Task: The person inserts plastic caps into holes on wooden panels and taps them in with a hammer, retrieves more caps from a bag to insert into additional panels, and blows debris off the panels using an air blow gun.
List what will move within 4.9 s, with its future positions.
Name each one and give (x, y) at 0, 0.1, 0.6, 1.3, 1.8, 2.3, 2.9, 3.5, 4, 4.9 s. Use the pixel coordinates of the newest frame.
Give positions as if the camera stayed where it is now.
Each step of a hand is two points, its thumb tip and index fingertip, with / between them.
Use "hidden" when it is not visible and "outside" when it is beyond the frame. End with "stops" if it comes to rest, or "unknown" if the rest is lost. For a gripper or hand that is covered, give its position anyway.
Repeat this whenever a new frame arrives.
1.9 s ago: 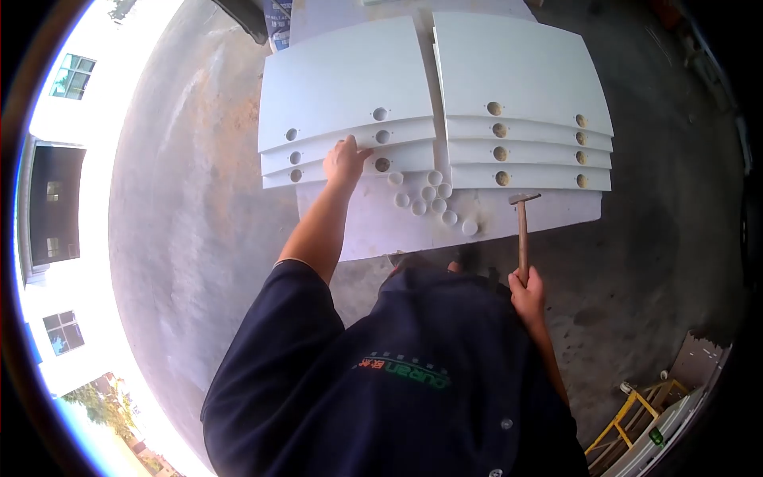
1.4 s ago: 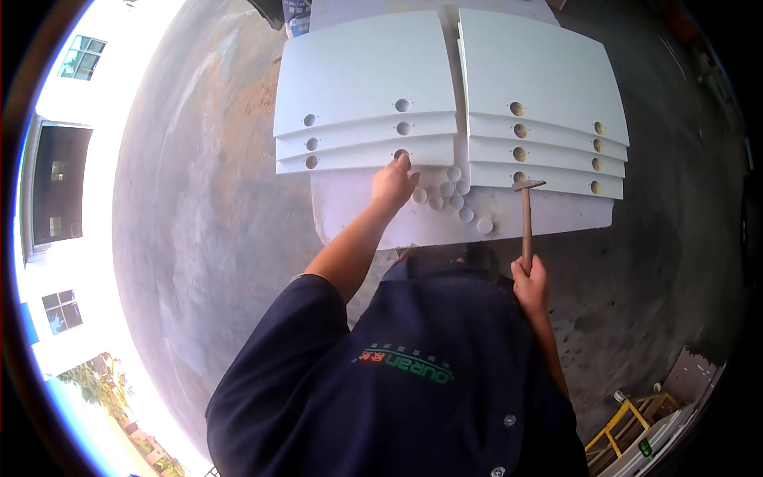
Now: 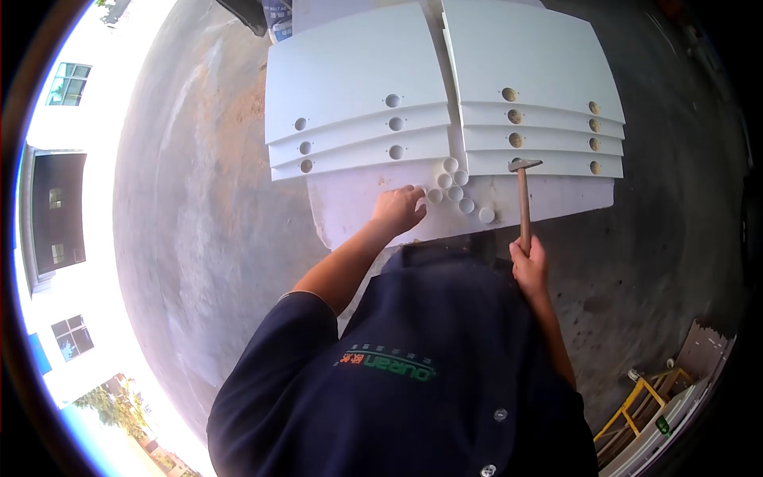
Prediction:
wooden-handled hammer: (525, 203) (524, 204) (505, 202) (502, 199) (499, 192) (504, 204) (500, 209) (536, 224) (579, 240) (584, 229)
white plastic cap: (420, 192) (420, 192) (304, 165) stops
white plastic cap: (435, 196) (435, 196) (435, 196) (435, 196) (435, 196) (435, 196) (435, 196) (438, 193) (521, 164) (524, 167)
left hand: (423, 205)/(419, 197) (422, 205)/(419, 200) (303, 168)/(305, 170) (308, 182)/(305, 167) (297, 180)/(308, 170) (304, 175)/(313, 165) (304, 183)/(309, 167) (443, 204)/(435, 199) (524, 173)/(517, 168) (517, 174)/(523, 167)
right hand: (512, 245)/(517, 249) (511, 243)/(516, 247) (496, 244)/(502, 246) (491, 241)/(497, 244) (489, 238)/(494, 241) (491, 249)/(497, 252) (490, 252)/(495, 255) (521, 262)/(524, 267) (560, 272)/(563, 277) (566, 263)/(568, 266)

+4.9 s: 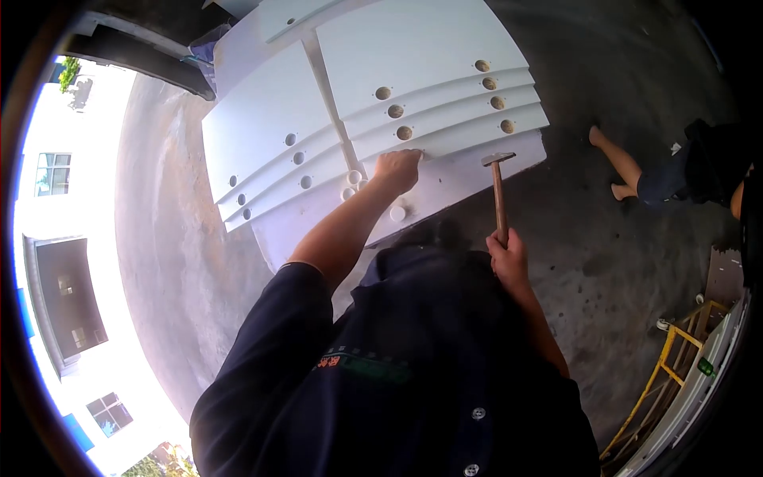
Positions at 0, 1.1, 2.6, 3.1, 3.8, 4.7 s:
wooden-handled hammer: (500, 197) (473, 225) (542, 165) (534, 165) stops
left hand: (409, 166)/(418, 157) (402, 189)/(390, 188) (403, 145)/(404, 134) (409, 139)/(405, 140) (404, 139)/(406, 137) (406, 148)/(405, 137)
right hand: (488, 239)/(493, 242) (460, 264)/(465, 267) (534, 200)/(538, 203) (527, 200)/(531, 204) stops

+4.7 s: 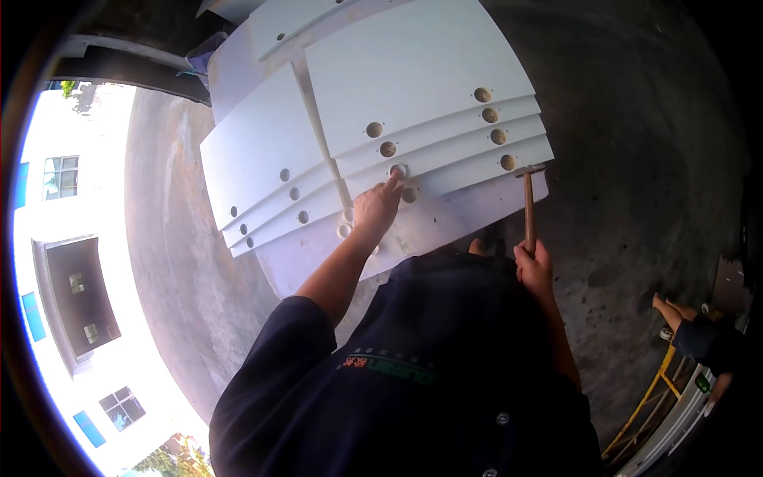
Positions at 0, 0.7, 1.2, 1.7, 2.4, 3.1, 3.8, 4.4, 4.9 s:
wooden-handled hammer: (528, 209) (512, 220) (492, 227) (517, 227) (522, 218) (516, 215) (518, 222) (523, 222) (514, 222)
white plastic cap: hidden (354, 236) (357, 231) (383, 147) stops
white plastic cap: hidden (360, 225) hidden hidden hidden hidden (371, 129) stops
left hand: (398, 190)/(398, 178) (360, 238)/(353, 232) (357, 235)/(356, 233) (386, 156)/(385, 154) (392, 168)/(389, 149) (393, 165)/(388, 151) (366, 127)/(359, 130) (369, 126)/(365, 125) (363, 146)/(371, 138)
right hand: (516, 246)/(520, 249) (498, 257)/(502, 259) (480, 265)/(485, 266) (499, 264)/(503, 266) (505, 255)/(510, 256) (503, 252)/(506, 253) (504, 258)/(509, 260) (508, 259)/(511, 262) (500, 259)/(504, 261)

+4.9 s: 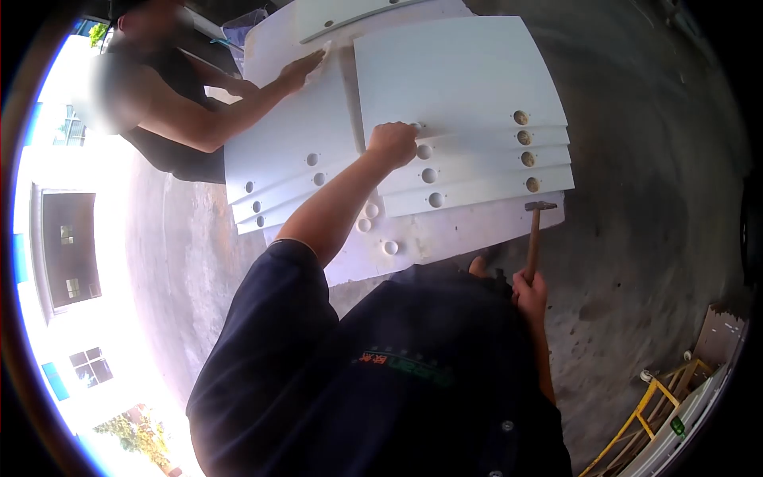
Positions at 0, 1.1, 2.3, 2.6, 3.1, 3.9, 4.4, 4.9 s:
wooden-handled hammer: (534, 240) (509, 247) (587, 246) (589, 239) (587, 240) (588, 238) (587, 235) (585, 232)
white plastic cap: (364, 224) (368, 216) (540, 184) (540, 183) (536, 184) stops
left hand: (403, 143)/(411, 137) (372, 214)/(367, 217) (528, 195)/(529, 190) (530, 194)/(529, 189) (524, 199)/(532, 181) (524, 196)/(529, 194) stops
right hand: (516, 273)/(519, 276) (494, 282)/(498, 284) (571, 276)/(572, 278) (576, 270)/(577, 275) (573, 271)/(574, 274) (572, 270)/(574, 272) (572, 266)/(573, 269) (570, 262)/(572, 266)

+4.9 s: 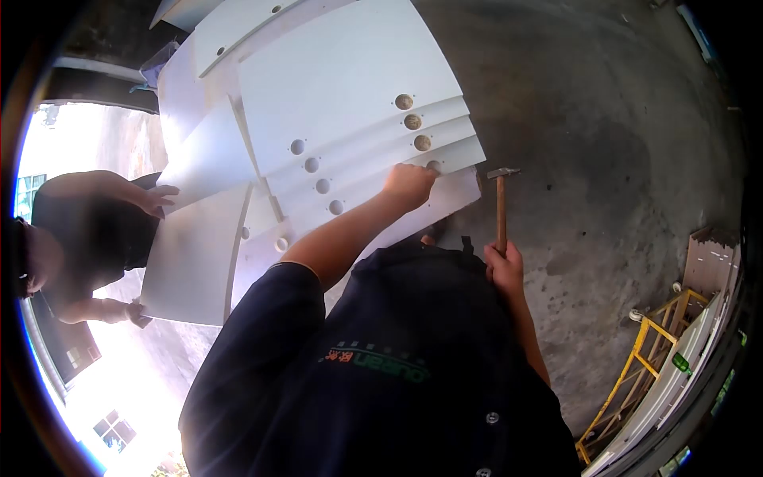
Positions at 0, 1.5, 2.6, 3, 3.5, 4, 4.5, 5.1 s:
wooden-handled hammer: (501, 210) (487, 203) (552, 139) (555, 133) (546, 140) (524, 133) (492, 151) (517, 157)
white plastic cap: hidden (404, 152) (424, 141) (424, 141) (421, 143) stops
white plastic cap: (281, 244) (281, 244) (281, 244) (281, 244) (281, 244) (281, 244) (281, 244) (385, 137)
left hand: (423, 183)/(429, 177) (402, 167)/(398, 166) (422, 155)/(423, 148) (423, 152)/(426, 148) (426, 167)/(425, 142) (394, 184)/(385, 178) (277, 258)/(278, 259) (390, 145)/(385, 145)
right hand: (487, 246)/(490, 249) (474, 240)/(477, 242) (551, 176)/(555, 178) (554, 168)/(557, 172) (547, 174)/(549, 176) (529, 171)/(530, 174) (497, 188)/(499, 191) (513, 194)/(515, 197)

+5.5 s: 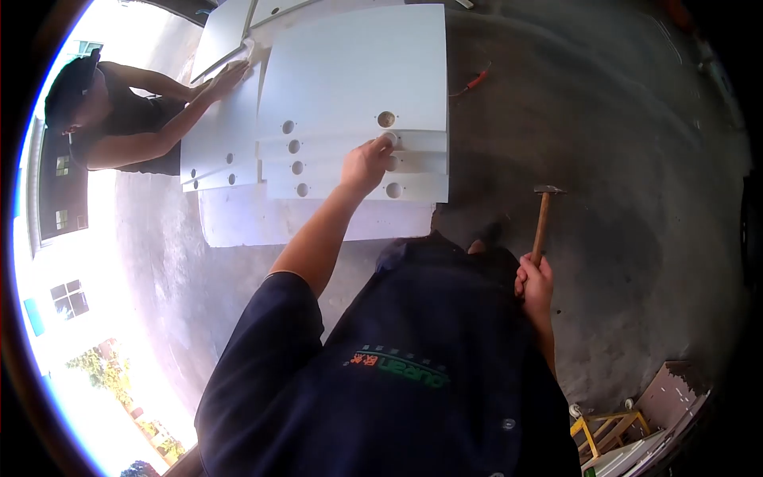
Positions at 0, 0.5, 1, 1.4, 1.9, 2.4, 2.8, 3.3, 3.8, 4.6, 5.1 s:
wooden-handled hammer: (541, 224) (622, 216) (599, 146) (584, 36) outside outside outside outside outside outside outside
white plastic cap: (390, 141) (381, 142) (380, 143) (377, 149) (372, 160) (374, 152) (375, 145) stops
left hand: (391, 149)/(388, 148) (385, 160)/(383, 142) (384, 158)/(384, 149) (384, 157)/(384, 149) (394, 162)/(376, 162) (357, 90)/(358, 93) outside outside outside stops
right hand: (524, 256)/(525, 261) (606, 240)/(605, 243) (597, 175)/(599, 178) (589, 62)/(593, 64) (590, 7)/(593, 7) outside outside outside outside unknown

